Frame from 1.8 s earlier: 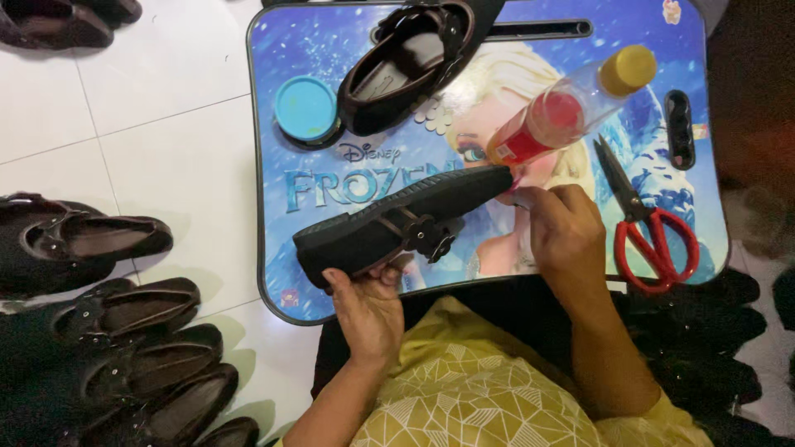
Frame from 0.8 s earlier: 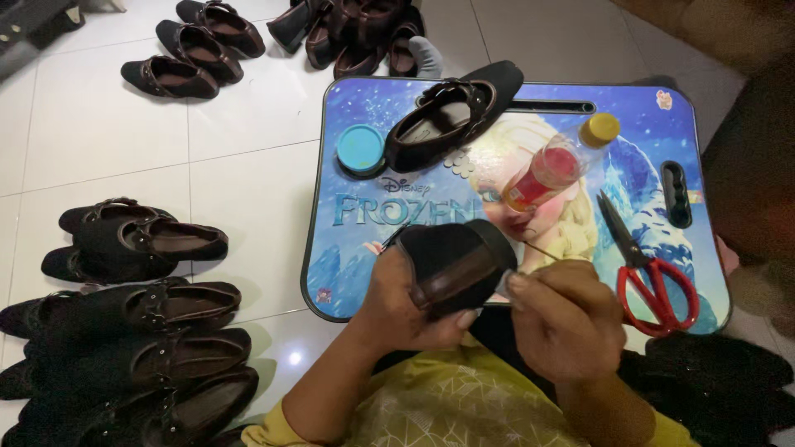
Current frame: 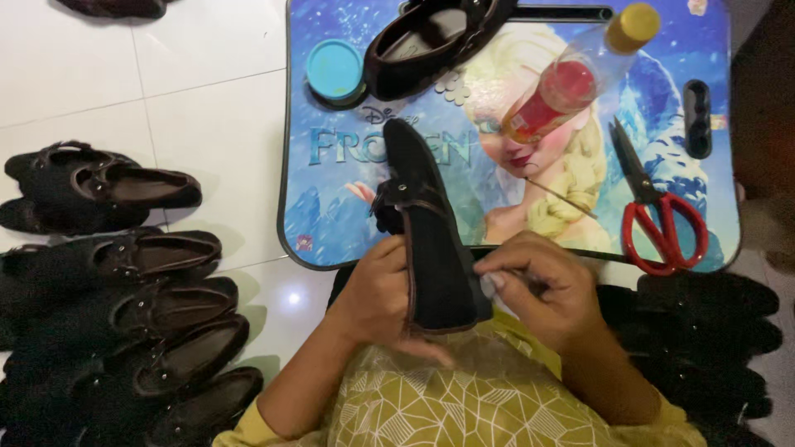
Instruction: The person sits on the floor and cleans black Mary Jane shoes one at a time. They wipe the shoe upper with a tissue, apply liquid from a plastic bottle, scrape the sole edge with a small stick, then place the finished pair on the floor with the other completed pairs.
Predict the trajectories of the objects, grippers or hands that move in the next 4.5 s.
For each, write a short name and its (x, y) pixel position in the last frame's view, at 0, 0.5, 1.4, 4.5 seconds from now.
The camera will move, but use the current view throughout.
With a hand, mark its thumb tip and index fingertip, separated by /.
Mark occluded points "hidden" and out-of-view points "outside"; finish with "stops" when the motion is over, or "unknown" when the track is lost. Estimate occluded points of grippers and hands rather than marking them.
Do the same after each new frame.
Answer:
black Mary Jane shoe with flower strap: (429, 230) (385, 253) (406, 261) hidden
crumpled white tissue: (491, 284) (484, 219) (503, 198) hidden
left hand: (444, 360)/(452, 284) (353, 354)/(344, 338) (370, 349)/(368, 350) (286, 407)/outside
right hand: (494, 278)/(483, 269) (485, 222)/(485, 200) (516, 184)/(516, 176) (456, 144)/(450, 136)

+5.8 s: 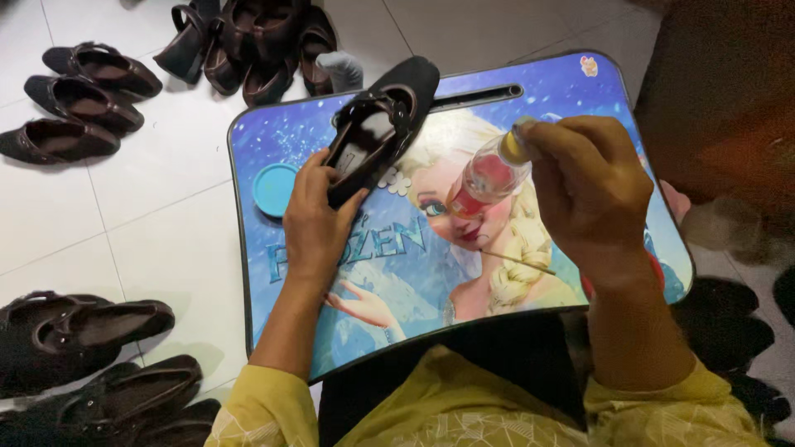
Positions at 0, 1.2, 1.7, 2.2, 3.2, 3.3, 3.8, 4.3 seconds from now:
black Mary Jane shoe with flower strap: (379, 128) (355, 307) (355, 307) (355, 307) (386, 309) (391, 311) (397, 314) (406, 313)
crumpled white tissue: (522, 132) (587, 140) (521, 202) (464, 257) (389, 345) (371, 354) (369, 389) (370, 364)
plastic bottle with red label and yellow cap: (492, 176) (540, 163) (546, 157) stops
left hand: (363, 192)/(333, 174) outside unknown
right hand: (529, 139)/(534, 124) (565, 165)/(588, 145) (595, 201)/(594, 186) (477, 267)/(480, 252) (393, 343)/(386, 336) (384, 364)/(372, 358) (387, 378)/(376, 370) (388, 375)/(372, 361)

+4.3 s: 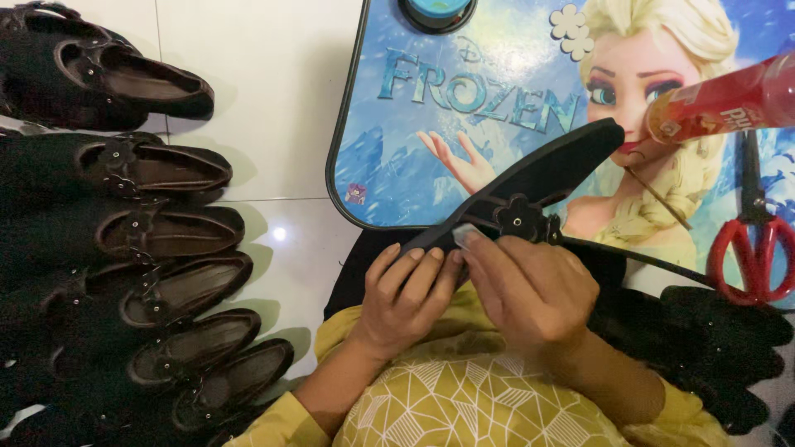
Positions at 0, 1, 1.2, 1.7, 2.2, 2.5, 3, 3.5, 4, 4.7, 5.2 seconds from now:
black Mary Jane shoe with flower strap: (515, 201) (509, 212) (510, 215) (506, 214) (480, 226) (456, 229) (463, 221) (479, 205) (493, 202) (498, 200) (490, 188)
crumpled white tissue: (466, 236) (642, 161) (622, 146) (620, 149) (632, 144) (614, 188) (623, 166) (575, 166) (533, 199) (434, 316) (451, 270)
left hand: (453, 269)/(457, 259) (445, 272)/(462, 268) (449, 279)/(473, 278) (453, 281)/(461, 289) (428, 287)/(404, 271) (407, 283)/(382, 255) (419, 286)/(388, 242) (407, 263)/(411, 221) (406, 255)/(418, 223) (393, 256)/(426, 234) (385, 244)/(422, 234)
right hand: (478, 256)/(475, 233) (676, 152)/(684, 146) (641, 139)/(642, 127) (642, 140)/(638, 135) (650, 146)/(646, 138) (638, 177)/(638, 160) (610, 155)/(617, 141) (561, 172)/(570, 163) (536, 208)/(542, 197) (460, 317)/(449, 311) (475, 282)/(472, 265)

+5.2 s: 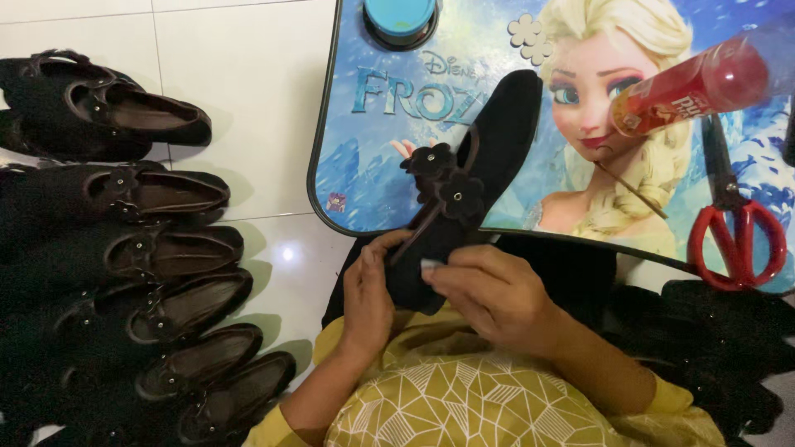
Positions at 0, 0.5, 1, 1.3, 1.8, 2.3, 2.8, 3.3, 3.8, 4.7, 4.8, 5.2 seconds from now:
black Mary Jane shoe with flower strap: (466, 189) (450, 152) (475, 171) (474, 179) (495, 191) (503, 196) (490, 196) (459, 182) (483, 192) (501, 203) (498, 205) (493, 198)
crumpled white tissue: (430, 267) (446, 304) (514, 233) (486, 229) (504, 235) (469, 239) (503, 186) (591, 147) (530, 212) (545, 258) (547, 249) hidden
left hand: (369, 248)/(408, 238) (445, 248)/(441, 238) (429, 273)/(404, 226) (449, 291)/(381, 218) (458, 296)/(413, 233) (452, 286)/(418, 249) (445, 292)/(412, 236) (424, 270)/(387, 203) (439, 269)/(455, 245) (451, 271)/(462, 240) (456, 280)/(469, 243) (465, 279)/(463, 238)
right hand: (455, 278)/(448, 261) (470, 327)/(459, 314) (513, 236)/(519, 224) (487, 231)/(480, 218) (515, 241)/(518, 231) (473, 258)/(466, 241) (524, 197)/(521, 177) (601, 149)/(605, 141) (523, 235)/(535, 224) (469, 340)/(496, 261) (468, 323)/(496, 253) (466, 235)/(485, 183)

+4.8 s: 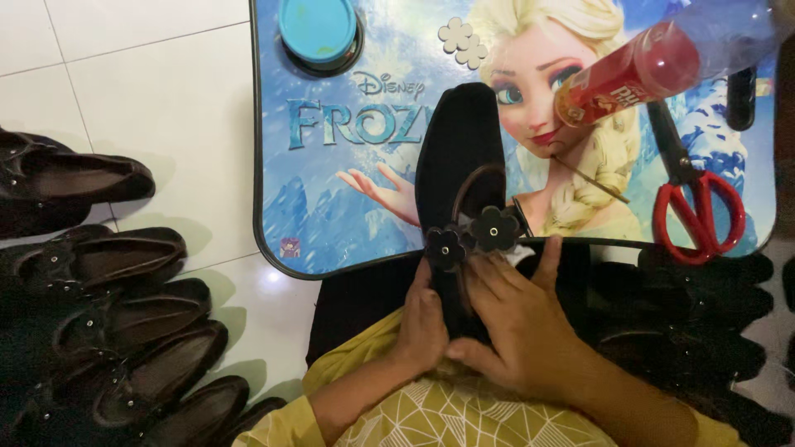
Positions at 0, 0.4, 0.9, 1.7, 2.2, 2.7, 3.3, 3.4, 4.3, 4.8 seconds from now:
black Mary Jane shoe with flower strap: (462, 211) (456, 204) (459, 207) (472, 203) (474, 201) (466, 206) (515, 193) (516, 192) (471, 240) (476, 243)
crumpled white tissue: (515, 255) hidden hidden (452, 278) (445, 268) (498, 285) (523, 314) (525, 317) (580, 269) (494, 302)
left hand: (431, 297)/(441, 253) (441, 292)/(433, 249) (384, 276)/(434, 251) (359, 250)/(437, 261) (359, 246)/(446, 253) (384, 248)/(452, 246) (459, 224)/(504, 208) (466, 239)/(492, 213) (459, 324)/(441, 265) (465, 327)/(442, 259)
right hand: (448, 346)/(466, 265) (430, 256)/(443, 194) (448, 292)/(450, 238) (462, 350)/(445, 332) (454, 268)/(450, 239) (533, 279)/(522, 268) (520, 310)/(522, 317) (538, 306)/(539, 313) (583, 258)/(588, 239) (492, 303)/(494, 301)

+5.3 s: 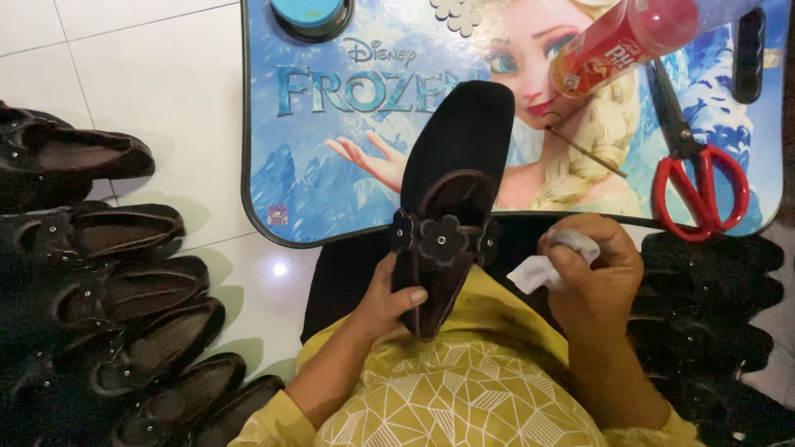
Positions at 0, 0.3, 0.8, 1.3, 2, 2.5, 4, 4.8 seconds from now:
black Mary Jane shoe with flower strap: (450, 211) (442, 216) (420, 211) (428, 218) (433, 198) (208, 351) hidden hidden
crumpled white tissue: (553, 258) (531, 261) (510, 264) (508, 225) hidden hidden (426, 149) (358, 46)
Frozen-print lap table: (507, 84) (507, 84) (507, 84) (507, 84) (507, 84) (507, 84) (495, 48) outside
left hand: (425, 296)/(429, 249) (393, 291)/(419, 246) (357, 277)/(425, 258) (367, 279)/(423, 252) (406, 268)/(380, 222) (243, 334)/(227, 341) (283, 184)/(280, 161) (205, 65)/(210, 44)
right hand: (552, 252)/(564, 243) (531, 253)/(529, 242) (501, 260)/(502, 247) (487, 221)/(496, 213) unknown

